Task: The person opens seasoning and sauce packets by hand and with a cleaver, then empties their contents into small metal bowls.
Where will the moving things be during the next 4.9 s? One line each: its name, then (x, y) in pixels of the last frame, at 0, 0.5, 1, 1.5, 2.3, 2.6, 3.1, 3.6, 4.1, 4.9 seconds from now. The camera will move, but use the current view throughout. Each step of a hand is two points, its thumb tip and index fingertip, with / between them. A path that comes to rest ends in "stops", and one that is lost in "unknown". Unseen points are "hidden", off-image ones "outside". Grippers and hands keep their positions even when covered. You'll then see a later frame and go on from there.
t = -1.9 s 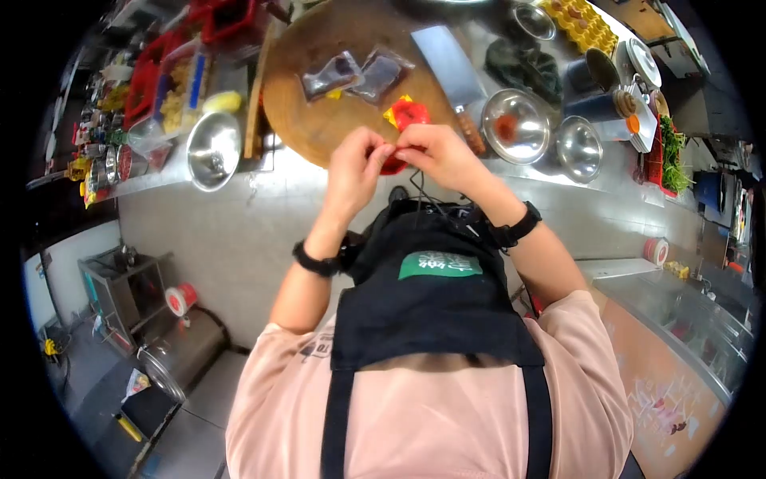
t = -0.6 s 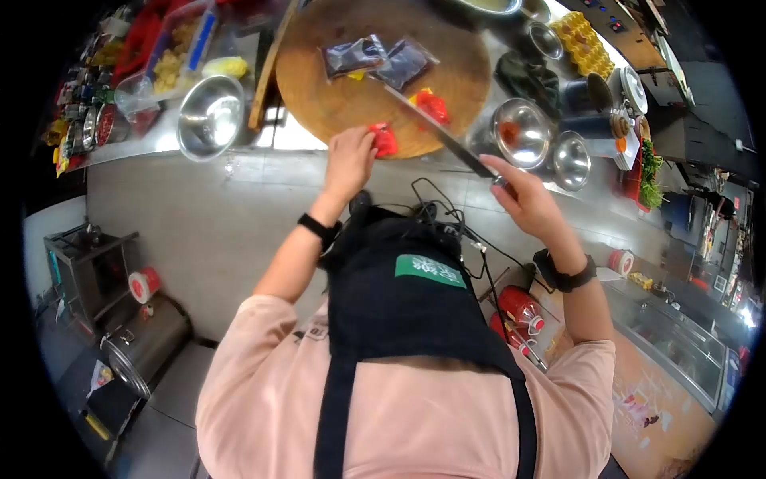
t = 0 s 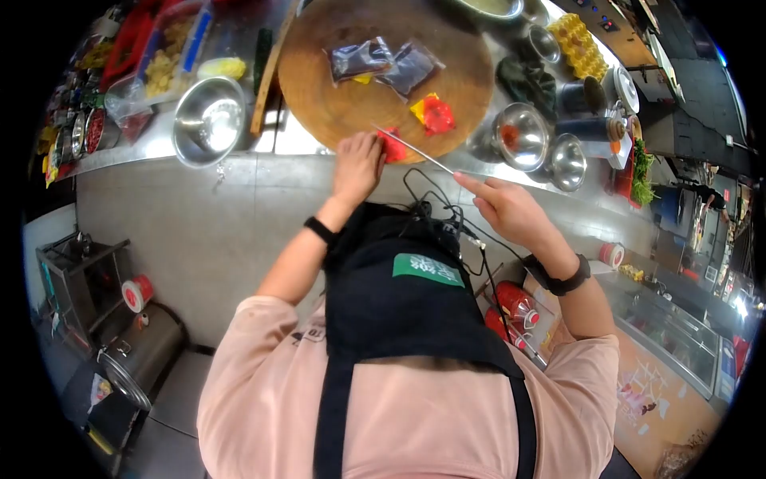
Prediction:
cleaver with wooden handle: (419, 152) (417, 146) (491, 77) (458, 72) (464, 81) stops
red sauce packet: (391, 146) (391, 143) (394, 145) (393, 154) (531, 198) (575, 229) (605, 247) (612, 224) (603, 205) (597, 188)
left hand: (385, 155)/(381, 140) (385, 154)/(381, 138) (387, 142)/(388, 123) (385, 144)/(384, 130) (692, 330)/(733, 319) (672, 348)/(696, 346) (685, 330)/(700, 329) (641, 228)/(653, 222) (599, 204)/(607, 192) (596, 190)/(593, 198)
right hand: (482, 202)/(460, 175) (479, 196)/(457, 166) (513, 146)/(501, 114) (470, 126)/(465, 108) (531, 210)/(529, 203) (576, 237)/(576, 230) (606, 254)/(604, 248) (614, 230)/(612, 224) (607, 207)/(600, 201) (594, 195)/(595, 197)

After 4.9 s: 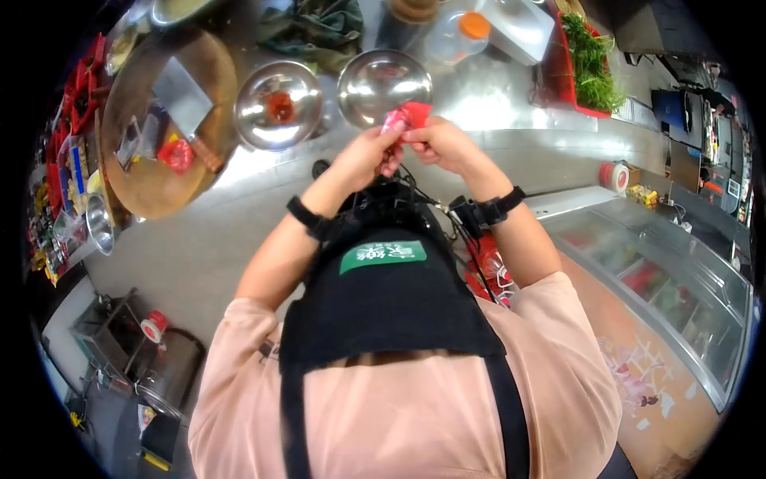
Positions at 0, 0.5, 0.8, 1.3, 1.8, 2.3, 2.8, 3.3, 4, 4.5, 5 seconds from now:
red sauce packet: (406, 120) (403, 107) (403, 104) (400, 105) (398, 108) (392, 113) (395, 111) (396, 111) (393, 112) (391, 109) (387, 115)
left hand: (401, 126)/(404, 141) (392, 114)/(391, 133) (391, 110)/(389, 129) (387, 110)/(388, 133) (387, 117)/(386, 136) (384, 121)/(381, 137) (390, 121)/(389, 136) (391, 123)/(391, 136) (386, 125)/(386, 136) stops
right hand: (406, 134)/(408, 138) (402, 120)/(402, 135) (400, 116)/(401, 129) (394, 113)/(395, 130) (397, 111)/(395, 124) (402, 108)/(392, 110) (390, 109)/(387, 115) (394, 109)/(392, 112) (403, 105)/(409, 113) (393, 103)/(392, 110) (387, 101)/(388, 113)

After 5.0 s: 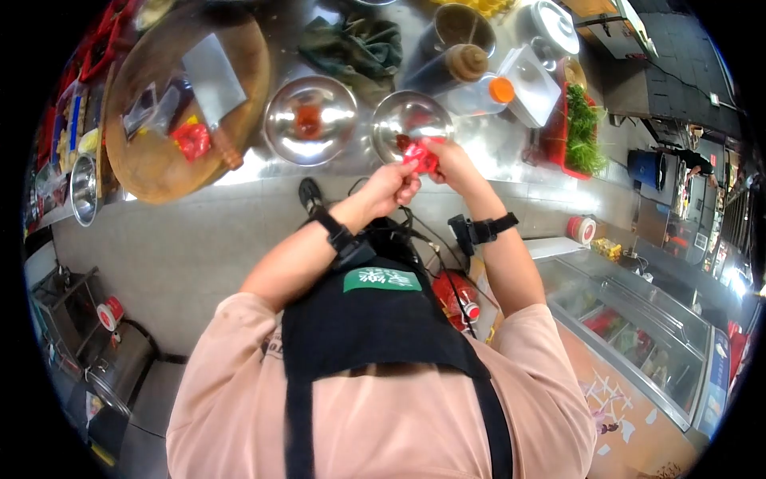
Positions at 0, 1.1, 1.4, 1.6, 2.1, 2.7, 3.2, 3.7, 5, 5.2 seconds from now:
red sauce packet: (420, 157) (421, 155) (440, 148) (444, 148) (205, 146) (188, 152) (182, 149) (172, 151) (177, 158) (177, 158)
yellow seasoning packet: hidden hidden hidden hidden (129, 136) (129, 133) hidden hidden (94, 199) (85, 192)
left hand: (414, 162)/(414, 175) (419, 169)/(415, 181) (417, 166)/(410, 186) (318, 172)/(322, 178) (130, 137)/(117, 112) (130, 140)/(124, 132) (133, 142)/(126, 135) (132, 136)/(132, 132) (75, 199)/(77, 195) (66, 204)/(70, 202)
right hand: (423, 144)/(420, 155) (441, 149)/(441, 157) (457, 138)/(451, 145) (454, 144)/(453, 150) (178, 150)/(181, 150) (157, 195)/(158, 186) (142, 188)/(146, 181) (131, 184)/(134, 175) (87, 216)/(91, 198) (87, 201)/(92, 183)

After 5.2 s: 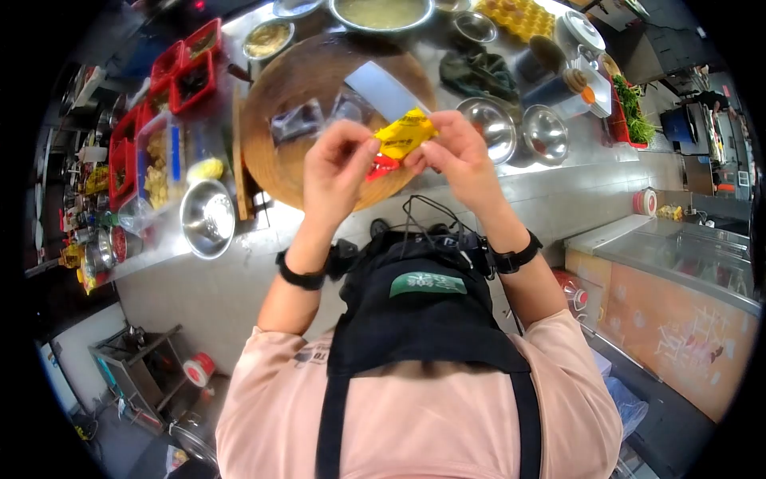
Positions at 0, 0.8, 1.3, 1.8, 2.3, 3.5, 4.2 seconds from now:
cleaver with wooden handle: (388, 95) (388, 95) (388, 94) (354, 152) (327, 182) (368, 117) (393, 107)
yellow seasoning packet: (405, 134) (353, 201) (331, 197) (319, 194) (318, 194) (324, 193) (351, 192)
left hand: (372, 140)/(374, 139) (328, 208)/(330, 198) (328, 187)/(324, 182) (305, 202)/(304, 191) (312, 206)/(310, 197) (315, 202)/(310, 192) (343, 195)/(334, 195)
right hand: (424, 138)/(421, 126) (382, 160)/(381, 156) (412, 138)/(406, 112) (418, 175)/(381, 146) (387, 197)/(346, 182) (424, 166)/(388, 138) (419, 153)/(402, 137)

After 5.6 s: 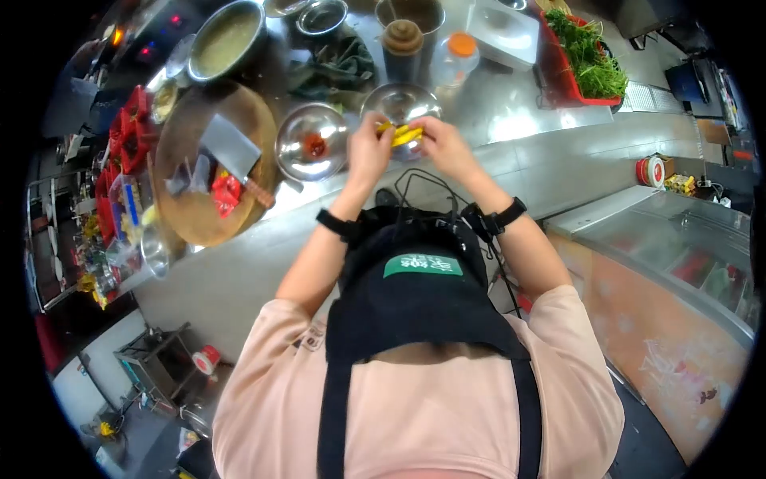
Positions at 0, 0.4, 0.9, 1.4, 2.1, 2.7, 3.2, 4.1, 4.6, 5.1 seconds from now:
yellow seasoning packet: (401, 134) (409, 116) (413, 106) (415, 104) (405, 107) (403, 105) (407, 105) (210, 188) (205, 201) (212, 195)
left hand: (388, 126)/(382, 122) (404, 130)/(398, 121) (404, 119)/(400, 110) (406, 119)/(398, 117) (396, 123)/(389, 119) (397, 120)/(391, 118) (399, 118)/(393, 121) (212, 197)/(215, 194) (209, 212)/(197, 213) (209, 211)/(201, 210)
right hand: (421, 140)/(411, 127) (423, 115)/(421, 111) (429, 103)/(423, 96) (433, 103)/(425, 95) (427, 101)/(416, 90) (432, 96)/(411, 70) (445, 112)/(420, 80) (264, 206)/(262, 191) (220, 213)/(219, 185) (217, 203)/(225, 187)

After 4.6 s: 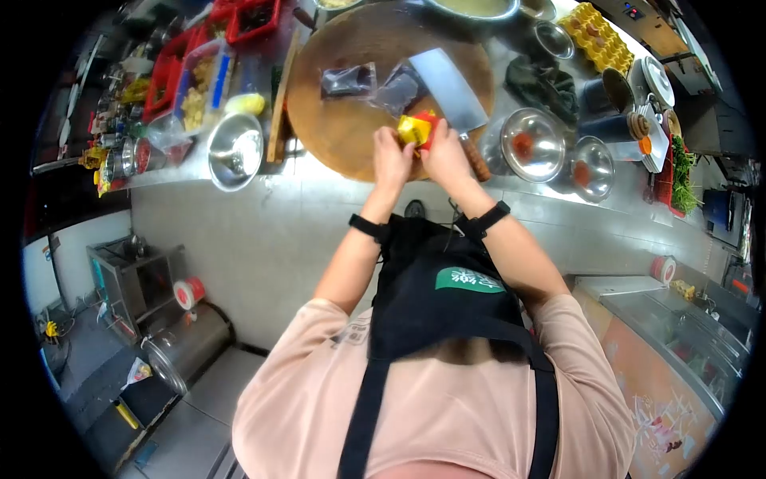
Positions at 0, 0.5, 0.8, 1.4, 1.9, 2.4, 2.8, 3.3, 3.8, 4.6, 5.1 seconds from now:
cleaver with wooden handle: (450, 96) (450, 96) (450, 96) (450, 96) (450, 96) (450, 96) (450, 96) (450, 96) (450, 96) (495, 89) (524, 141)
red sauce packet: (425, 131) (414, 124) (415, 122) (517, 158) (574, 171) (723, 229) hidden hidden hidden hidden hidden
yellow seasoning packet: (413, 129) (420, 127) (412, 128) (525, 161) (586, 176) (725, 233) (710, 201) hidden hidden hidden hidden
empty red and yellow wrappers: (426, 120) (422, 117) (423, 116) (516, 151) (563, 158) (723, 226) hidden hidden hidden hidden hidden
clear packet of dark sauce: (400, 90) (400, 90) (400, 90) (400, 90) (400, 90) (400, 90) (400, 90) (400, 90) (400, 90) (408, 103) (439, 117)
left hand: (411, 144)/(395, 135) (409, 142)/(399, 136) (404, 139)/(397, 132) (439, 120)/(437, 106) (569, 164)/(570, 166) (599, 161)/(594, 153) (560, 149)/(552, 144) (485, 109)/(476, 99) (395, 64)/(385, 57) (420, 79)/(412, 79) (441, 90)/(442, 83)
right hand: (425, 153)/(444, 124) (418, 139)/(435, 128) (418, 135)/(423, 130) (517, 170)/(523, 152) (584, 185)/(587, 164) (722, 230)/(727, 232) (715, 210)/(713, 213) (713, 220)/(710, 211) (563, 195)/(561, 171) (511, 153)/(521, 131) (538, 214)/(541, 195)

